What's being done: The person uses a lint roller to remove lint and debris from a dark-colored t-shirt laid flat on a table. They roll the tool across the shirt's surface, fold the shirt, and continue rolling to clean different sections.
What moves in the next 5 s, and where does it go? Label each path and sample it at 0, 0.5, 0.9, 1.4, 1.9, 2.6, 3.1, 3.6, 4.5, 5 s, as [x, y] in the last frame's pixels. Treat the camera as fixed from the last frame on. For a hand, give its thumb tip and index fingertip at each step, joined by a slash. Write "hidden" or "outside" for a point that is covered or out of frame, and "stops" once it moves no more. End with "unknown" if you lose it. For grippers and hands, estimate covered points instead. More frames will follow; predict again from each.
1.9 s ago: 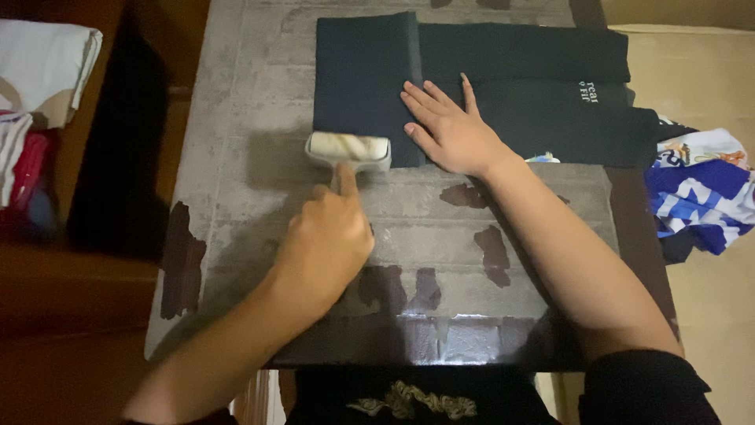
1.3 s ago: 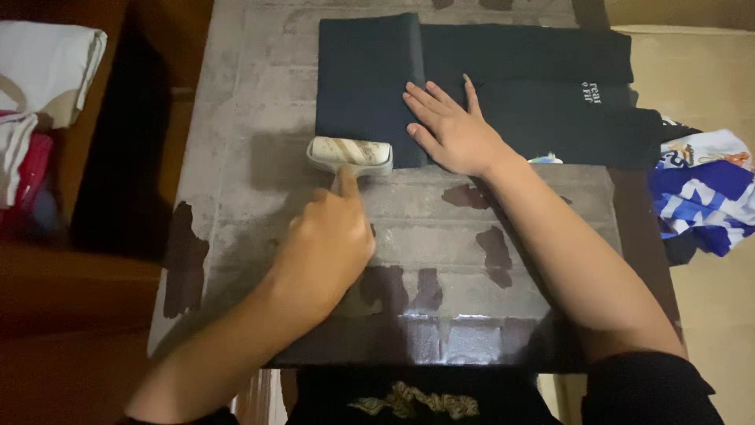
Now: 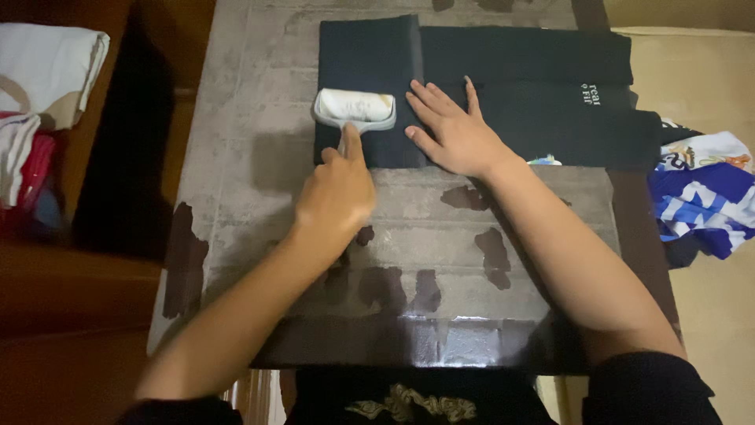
lint roller with gray handle: [353, 119] [394, 113] [394, 124] [391, 154] [389, 164] [398, 123] [380, 87] [257, 41] stops
left hand: [358, 175]/[340, 125] [397, 160]/[382, 110] [400, 184]/[382, 129] [392, 215]/[379, 157] [388, 217]/[377, 166] [399, 180]/[383, 128] [372, 132]/[360, 95] [270, 85]/[241, 47] [350, 141]/[328, 141] [302, 105]/[283, 82]
right hand: [411, 133]/[413, 97] [462, 93]/[464, 61] [464, 93]/[466, 66] [463, 93]/[466, 68] [464, 93]/[467, 67] [463, 94]/[465, 68] [466, 87]/[469, 58] [422, 90]/[423, 59] [331, 56]/[345, 31] outside

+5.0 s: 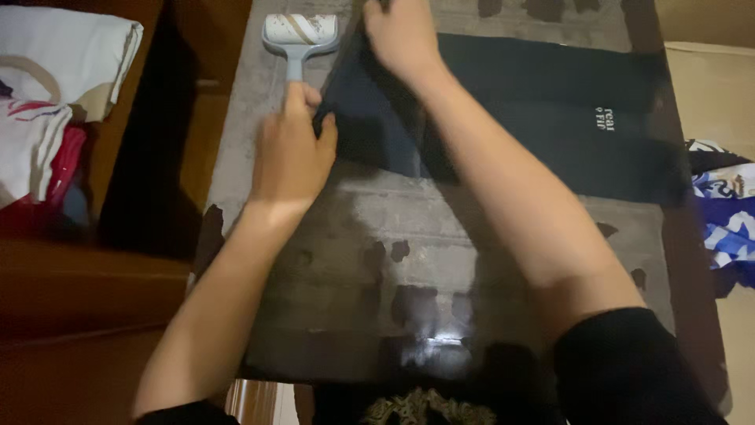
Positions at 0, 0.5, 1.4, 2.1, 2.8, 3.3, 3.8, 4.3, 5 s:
lint roller with gray handle: [298, 48] [298, 48] [298, 48] [298, 48] [298, 48] [298, 48] [298, 48] [298, 48] [405, 81]
dark t-shirt with white lettering: [507, 106] [536, 109] [542, 115] [542, 115] [542, 115] [542, 115] [520, 121] [516, 128] [516, 128]
left hand: [331, 116]/[313, 92] [488, 121]/[476, 95] [502, 126]/[495, 108] [437, 185]/[448, 141] [417, 179]/[422, 165] [415, 187]/[420, 167] [402, 198]/[408, 181] [308, 91]/[262, 53] [399, 116]/[389, 74]
right hand: outside outside [528, 57]/[547, 7] [503, 103]/[522, 55] [518, 139]/[534, 75] [528, 131]/[532, 95] [521, 146]/[515, 109] [466, 138]/[481, 93] [469, 137]/[482, 97]

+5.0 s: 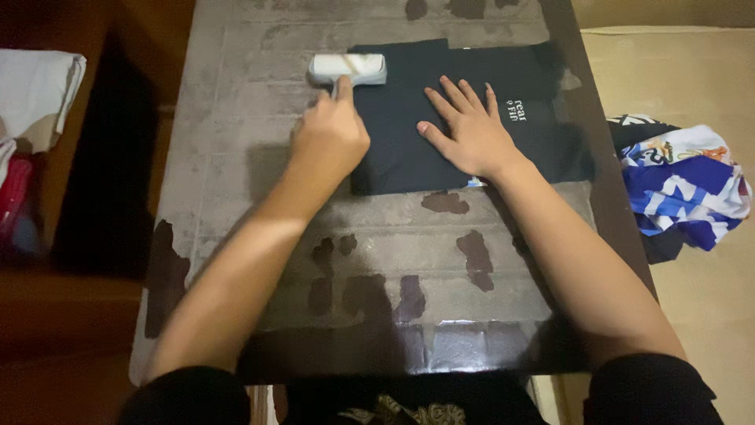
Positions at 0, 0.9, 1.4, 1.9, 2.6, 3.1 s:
lint roller with gray handle: [346, 79] [351, 58] [350, 74] [351, 86] [378, 62] [378, 58]
left hand: [353, 114]/[338, 75] [354, 91]/[346, 60] [353, 104]/[345, 79] [356, 112]/[348, 90] [388, 104]/[374, 64] [389, 93]/[375, 61]
right hand: [421, 129]/[430, 90] [420, 130]/[431, 90] [422, 131]/[432, 91] [424, 128]/[439, 85] stops

